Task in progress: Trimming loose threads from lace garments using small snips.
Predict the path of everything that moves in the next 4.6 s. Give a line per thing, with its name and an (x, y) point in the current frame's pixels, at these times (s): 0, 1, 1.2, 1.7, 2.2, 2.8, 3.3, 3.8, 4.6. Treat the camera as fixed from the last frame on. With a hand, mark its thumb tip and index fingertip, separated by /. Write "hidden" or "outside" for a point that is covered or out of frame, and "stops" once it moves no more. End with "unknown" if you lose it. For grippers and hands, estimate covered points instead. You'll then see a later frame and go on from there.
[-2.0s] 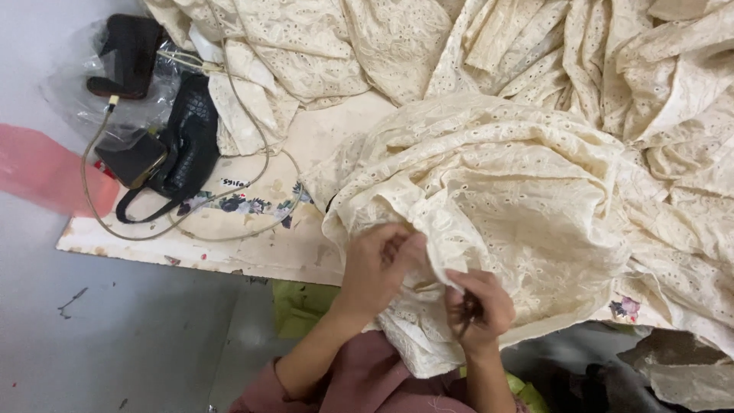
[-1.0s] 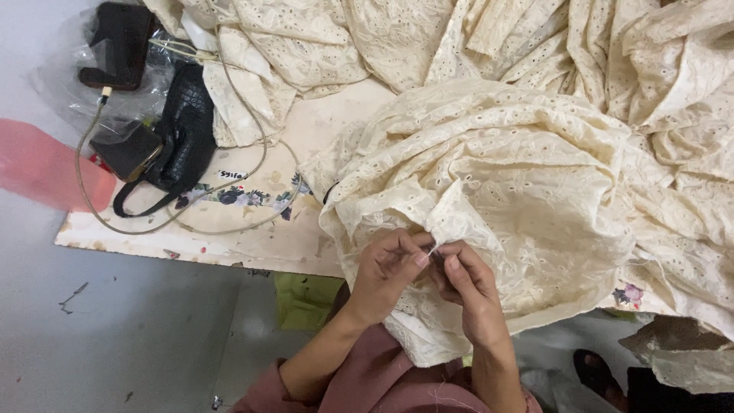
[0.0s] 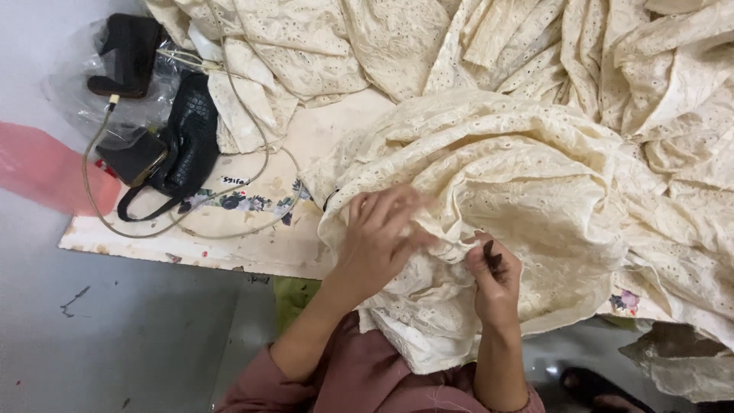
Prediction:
small black thread snips: (493, 260) (709, 191) (714, 228) (434, 249) (456, 253) (440, 209) (445, 218) (451, 217) (437, 225)
cream eyelet lace garment: (479, 218) (455, 166) (438, 183) (430, 181) (440, 182) (425, 178) (430, 183) (432, 181) (421, 180)
left hand: (426, 233)/(422, 223) (249, 177)/(282, 134) (357, 232)/(362, 222) (291, 198)/(269, 194) (341, 154)/(325, 150) (358, 193)/(349, 191) (412, 209)/(398, 194) (402, 207)/(406, 201) (411, 207)/(393, 194)
right hand: (474, 249)/(467, 251) (692, 176)/(699, 186) (680, 193)/(703, 176) (411, 247)/(406, 237) (423, 249)/(418, 235) (405, 194)/(411, 179) (411, 199)/(411, 187) (411, 197)/(421, 190) (407, 212)/(419, 191)

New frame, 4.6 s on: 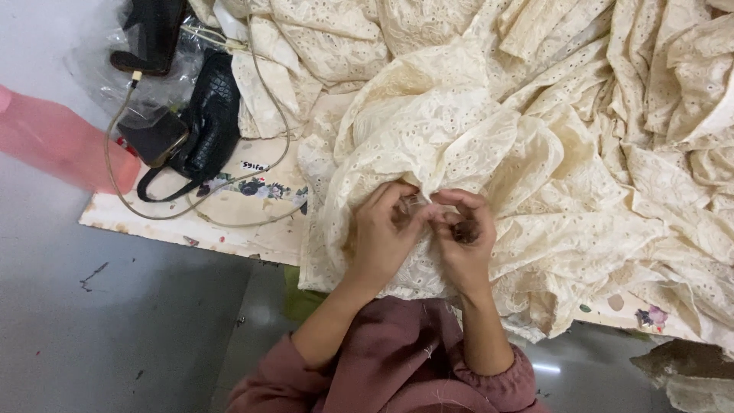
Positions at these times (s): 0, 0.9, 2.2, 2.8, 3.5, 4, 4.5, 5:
small black thread snips: (463, 229) (421, 222) (444, 231) (463, 222) (404, 246) (513, 259) (502, 264) (485, 266)
left hand: (438, 209)/(419, 194) (406, 203)/(405, 210) (402, 221)/(399, 228) (363, 200)/(350, 182) (339, 165)/(348, 164) (308, 179)/(308, 174) (410, 243)/(408, 239) (419, 252)/(421, 247)
right hand: (432, 213)/(446, 192) (437, 229)/(413, 219) (450, 231)/(439, 220) (438, 201)/(448, 189) (401, 247)/(394, 227) (480, 232)/(472, 233) (467, 238)/(461, 234) (450, 243)/(449, 239)

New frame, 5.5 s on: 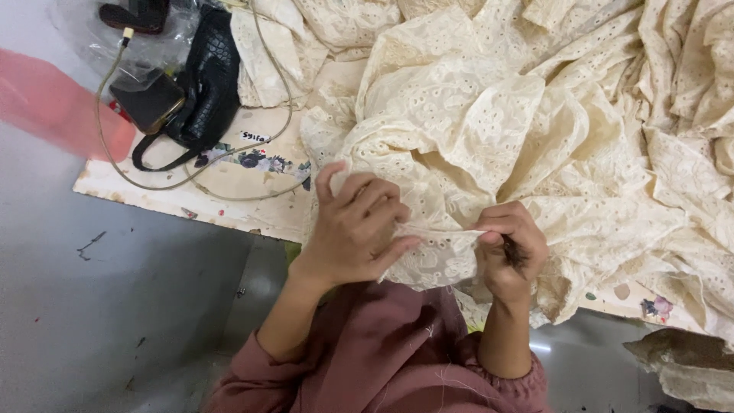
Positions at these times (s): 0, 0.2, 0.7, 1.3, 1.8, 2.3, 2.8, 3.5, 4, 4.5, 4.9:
small black thread snips: (513, 254) (508, 250) (492, 250) (492, 251) (489, 254) (472, 268) (471, 265) (478, 210) (489, 211) (483, 226) (477, 241)
left hand: (425, 237)/(400, 224) (414, 226)/(399, 223) (417, 228)/(409, 218) (421, 225)/(416, 226) (426, 239)/(413, 228) (406, 218)/(405, 226) (367, 198)/(383, 212) (402, 163)/(395, 163) (428, 212)/(421, 211) (446, 193)/(442, 193) (427, 184)/(429, 200)
right hand: (484, 232)/(471, 232) (482, 229)/(471, 229) (449, 232)/(445, 231) (450, 230)/(445, 228) (449, 226)/(448, 229) (431, 239)/(432, 235) (440, 239)/(439, 238) (443, 188)/(463, 168) (454, 189)/(453, 186) (445, 197)/(446, 197) (443, 221)/(455, 209)

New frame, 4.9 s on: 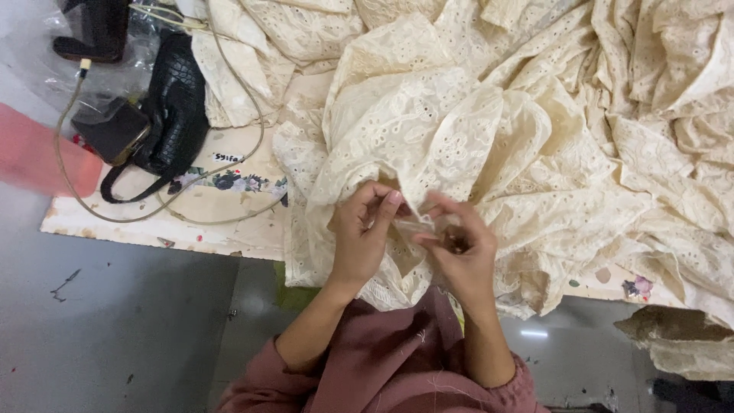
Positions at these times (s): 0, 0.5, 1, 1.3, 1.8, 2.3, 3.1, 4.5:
small black thread snips: (454, 241) (450, 261) (439, 245) (421, 235) (420, 228) (506, 266) (580, 283) (574, 212)
cream eyelet lace garment: (431, 168) (430, 164) (427, 161) (432, 164) (433, 163) (439, 163) (449, 173) (420, 186)
left hand: (397, 191)/(402, 206) (426, 215)/(410, 229) (405, 217)/(406, 232) (409, 222)/(407, 236) (417, 231)/(416, 243) (341, 183)/(330, 170) (324, 182)/(329, 155) (429, 276)/(415, 217)
right hand: (419, 224)/(429, 211) (421, 231)/(424, 233) (449, 256)/(421, 238) (437, 234)/(411, 233) (425, 226)/(412, 233) (486, 269)/(482, 243) (544, 253)/(573, 251) (539, 202)/(536, 200)

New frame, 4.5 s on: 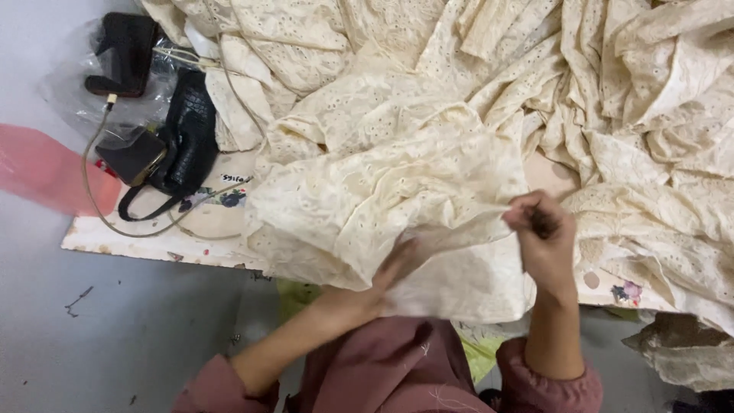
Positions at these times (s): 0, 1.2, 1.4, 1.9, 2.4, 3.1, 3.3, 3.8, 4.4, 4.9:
small black thread snips: (541, 221) outside (727, 98) (577, 46) (693, 96) outside outside (684, 255) (581, 276) (500, 275)
cream eyelet lace garment: (401, 201) (437, 183) (430, 200) (402, 118) (418, 143) (437, 174) (436, 164) (434, 196) (438, 195) (431, 191)
left hand: (406, 277)/(398, 230) (364, 106)/(340, 21) (468, 145)/(446, 40) unknown
right hand: (511, 214)/(507, 212) (668, 96)/(671, 109) (640, 89)/(636, 123) (537, 44)/(549, 34) unknown

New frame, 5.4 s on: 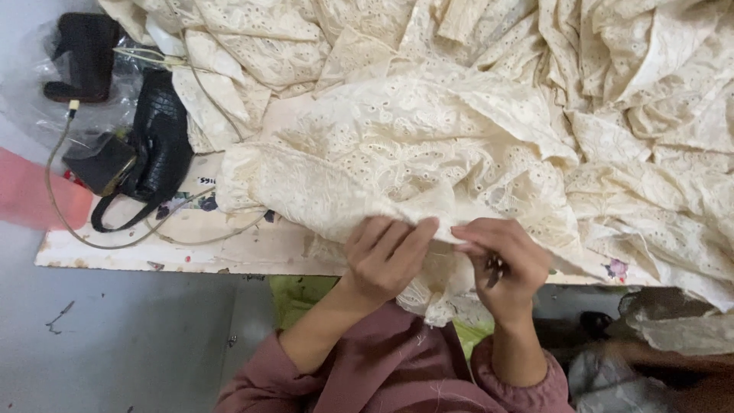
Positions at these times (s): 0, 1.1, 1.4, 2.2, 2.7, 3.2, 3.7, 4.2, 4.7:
small black thread snips: (494, 268) (519, 230) (544, 221) (543, 209) (602, 64) (612, 180) (498, 244) (503, 255) (495, 254)
cream eyelet lace garment: (413, 187) (408, 196) (410, 201) (396, 192) (395, 184) (397, 207) (392, 192) stops
left hand: (427, 220)/(432, 222) (333, 242)/(316, 216) (305, 249)/(315, 260) (358, 207)/(382, 198) (279, 179)/(296, 176) (317, 221)/(324, 220) (461, 275)/(445, 235) (463, 258)/(447, 244) (439, 252)/(431, 259)
right hand: (449, 235)/(460, 235) (491, 223)/(494, 213) (560, 182)/(552, 183) (522, 165)/(518, 172) (588, 49)/(580, 40) (567, 184)/(568, 179) (446, 255)/(452, 238) (447, 241)/(454, 234) (479, 263)/(494, 246)

